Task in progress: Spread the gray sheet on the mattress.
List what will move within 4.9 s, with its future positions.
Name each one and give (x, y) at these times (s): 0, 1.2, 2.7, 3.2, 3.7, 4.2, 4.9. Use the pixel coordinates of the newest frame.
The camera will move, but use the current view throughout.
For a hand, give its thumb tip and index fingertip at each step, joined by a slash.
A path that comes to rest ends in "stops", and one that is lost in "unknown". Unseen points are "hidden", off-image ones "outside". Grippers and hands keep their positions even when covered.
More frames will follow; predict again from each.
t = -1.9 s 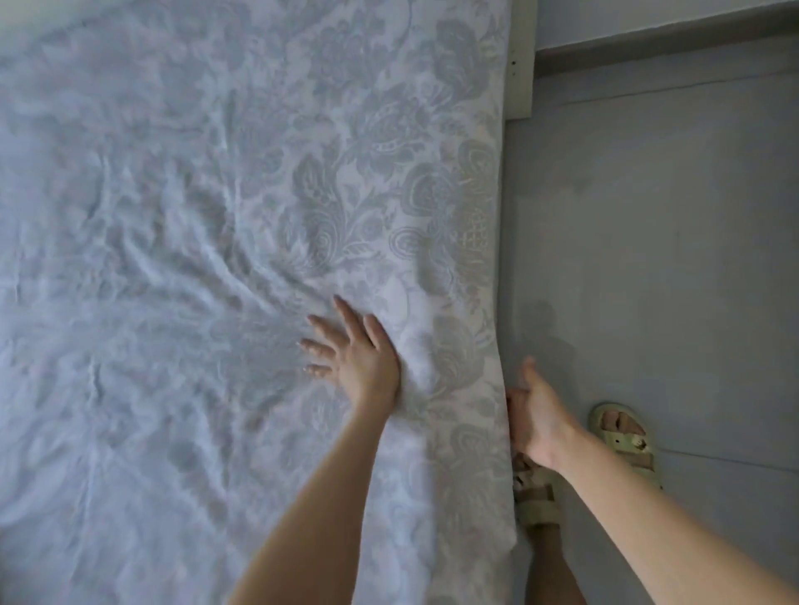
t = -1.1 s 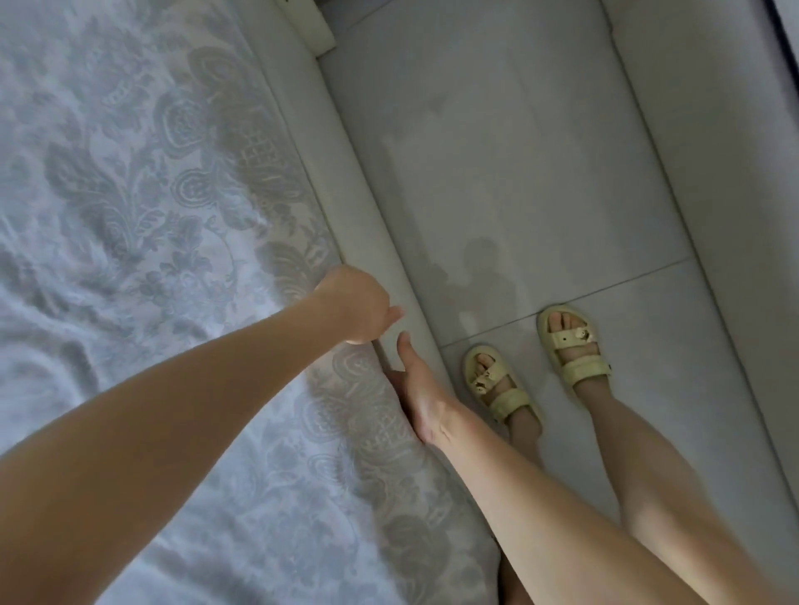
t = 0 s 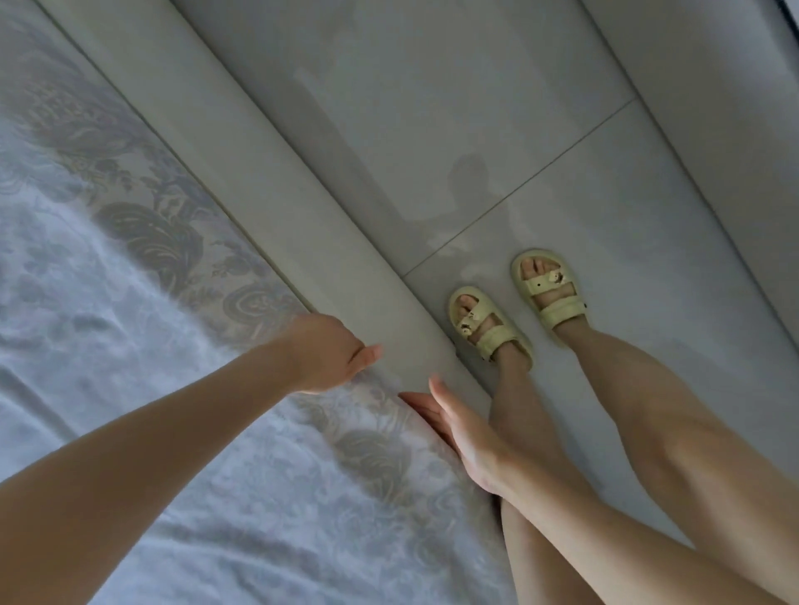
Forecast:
gray floral bed sheet: (175, 387) (251, 449) (396, 588) outside outside outside outside
left hand: (385, 338)/(338, 363) (425, 392)/(379, 412) (529, 523)/(477, 529) (558, 547)/(518, 561) outside outside outside
right hand: (431, 378)/(396, 404) (494, 475)/(454, 489) (515, 532)/(479, 549) (568, 567)/(531, 599) outside outside outside

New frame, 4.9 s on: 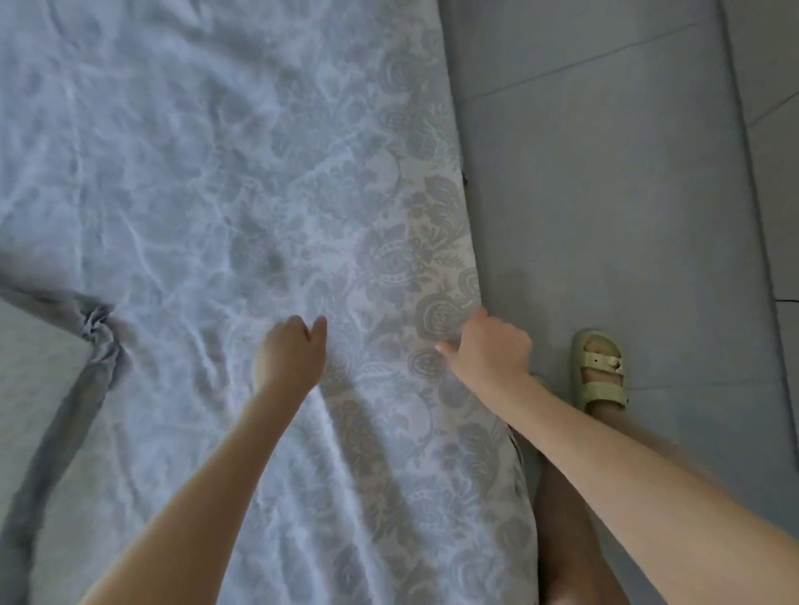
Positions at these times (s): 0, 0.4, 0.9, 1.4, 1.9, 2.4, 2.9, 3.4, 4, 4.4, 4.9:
gray floral bed sheet: (262, 274) (254, 340) (258, 382) (269, 378) (325, 340) (369, 332) (380, 337) (372, 424) (355, 507) (366, 545) (386, 541)
left hand: (318, 312)/(307, 343) (367, 419)/(339, 430) (382, 432)/(362, 453) (399, 380)/(359, 342) (484, 299)/(467, 295) (523, 386)/(485, 379) (518, 413)/(477, 394) (537, 432)/(491, 422) (469, 464)/(463, 445) (499, 554)/(499, 514) (525, 570)/(493, 558)
right hand: (444, 331)/(476, 319) (487, 345)/(488, 342) (495, 392)/(500, 404) (504, 360)/(505, 370) (502, 400)/(486, 410) (506, 432)/(478, 424) (545, 449)/(496, 453) (535, 522)/(500, 508) (518, 482)/(468, 508) (548, 599)/(508, 588) (532, 586)/(487, 589)

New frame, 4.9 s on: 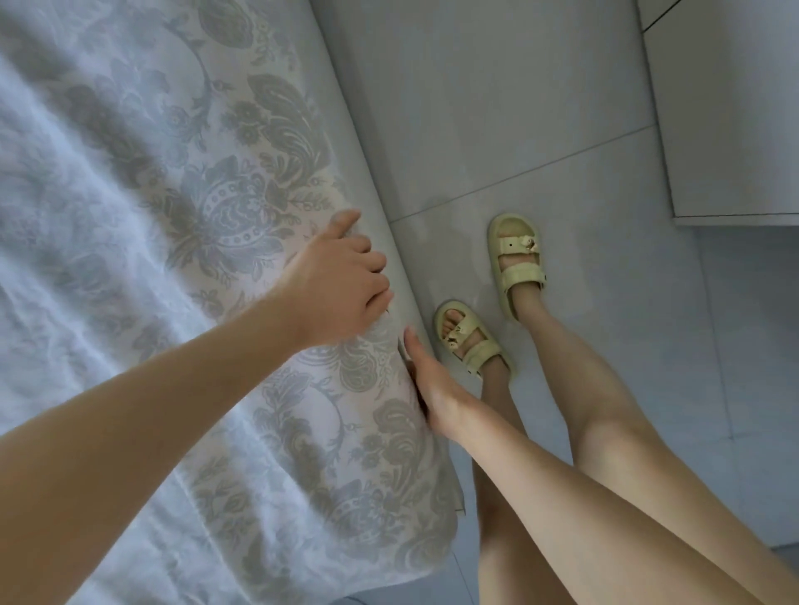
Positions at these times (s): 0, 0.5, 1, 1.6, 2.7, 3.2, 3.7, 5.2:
gray floral bed sheet: (200, 299) (184, 301) outside outside outside outside outside outside
left hand: (384, 284)/(354, 299) (432, 294)/(405, 310) (111, 455)/(120, 441) outside outside outside outside outside
right hand: (411, 327)/(367, 354) (415, 399)/(394, 436) (271, 366)/(352, 374) outside outside outside (133, 604)/(143, 590) (205, 598)/outside

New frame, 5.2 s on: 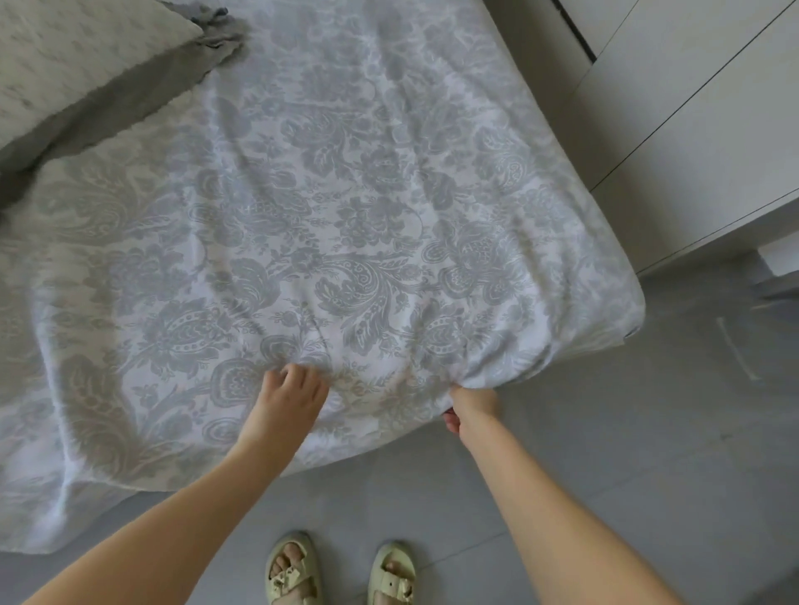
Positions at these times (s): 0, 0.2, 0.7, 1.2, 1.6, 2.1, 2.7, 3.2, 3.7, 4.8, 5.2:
gray floral bed sheet: (337, 225) (352, 220) (351, 198) (345, 195) (358, 183) (405, 170) (479, 239) (450, 262) (450, 242) (426, 241) (393, 258)
left hand: (272, 429)/(291, 396) (272, 430)/(288, 421) (296, 427)/(294, 423) (264, 283)/(262, 250) (237, 269)/(222, 252) (481, 260)/(485, 237) (595, 329)/(590, 334) (551, 375)/(537, 354) (557, 369)/(558, 339) (419, 415)/(409, 398) (399, 428)/(395, 401)
right hand: (449, 389)/(448, 397) (451, 397)/(453, 413) (457, 414)/(457, 431) (332, 262)/(348, 228) (364, 251)/(362, 223) (565, 322)/(558, 321) (544, 367)/(541, 373) (500, 405)/(490, 415) (495, 377)/(474, 352) (385, 452)/(364, 428) (341, 413)/(354, 405)

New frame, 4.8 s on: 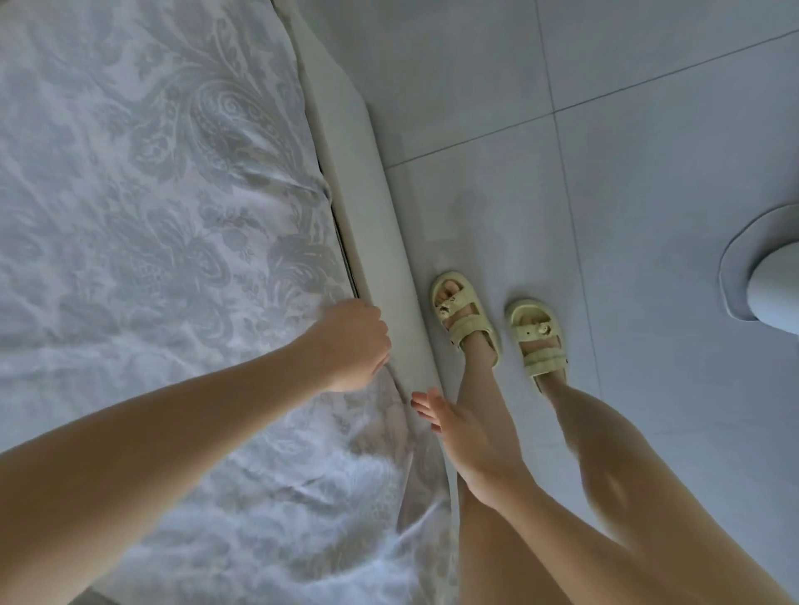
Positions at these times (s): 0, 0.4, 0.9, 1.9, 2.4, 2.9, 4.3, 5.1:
gray floral bed sheet: (175, 299) (210, 342) (230, 388) (185, 470) outside stops
quilted pillow with gray ruffle: outside outside outside outside outside outside (69, 502) (69, 502)
left hand: (389, 349)/(372, 350) (404, 370)/(371, 382) (422, 369)/(399, 355) outside/(367, 560) outside outside outside outside
right hand: (430, 389)/(407, 396) (381, 464)/(378, 426) (395, 413)/(349, 429) (320, 551)/(324, 500) outside outside outside outside

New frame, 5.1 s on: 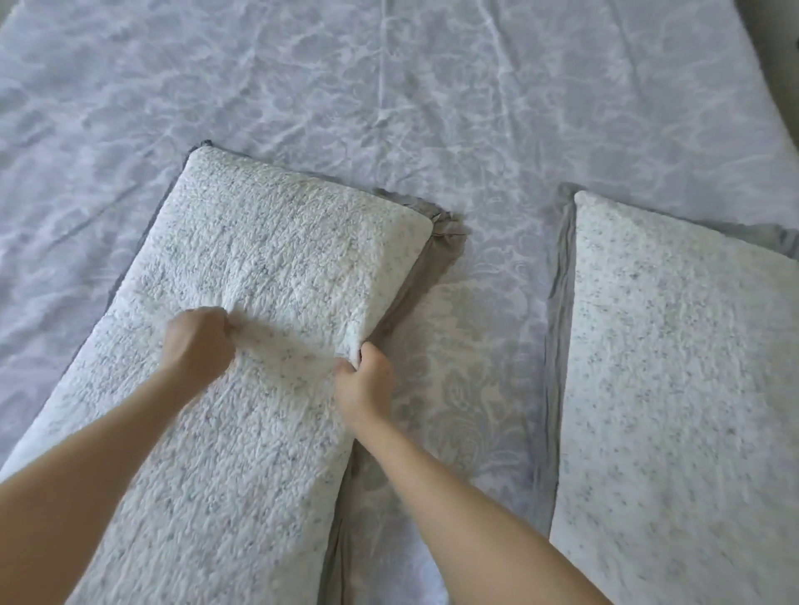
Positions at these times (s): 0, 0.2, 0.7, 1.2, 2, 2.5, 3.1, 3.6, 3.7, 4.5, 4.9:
gray floral bed sheet: (412, 137) (412, 137) (412, 137) (412, 137) (218, 414) (214, 433) (155, 431) (131, 394) (131, 410) (108, 453) (102, 469)
quilted pillow with gray ruffle: (237, 387) (289, 393) (761, 476) (642, 458) stops
left hand: (210, 327)/(218, 342) (233, 315)/(228, 336) (723, 381)/(719, 411) outside outside outside outside outside outside outside outside
right hand: (345, 363)/(356, 371) (388, 340)/(411, 366) outside outside outside outside outside outside outside outside outside

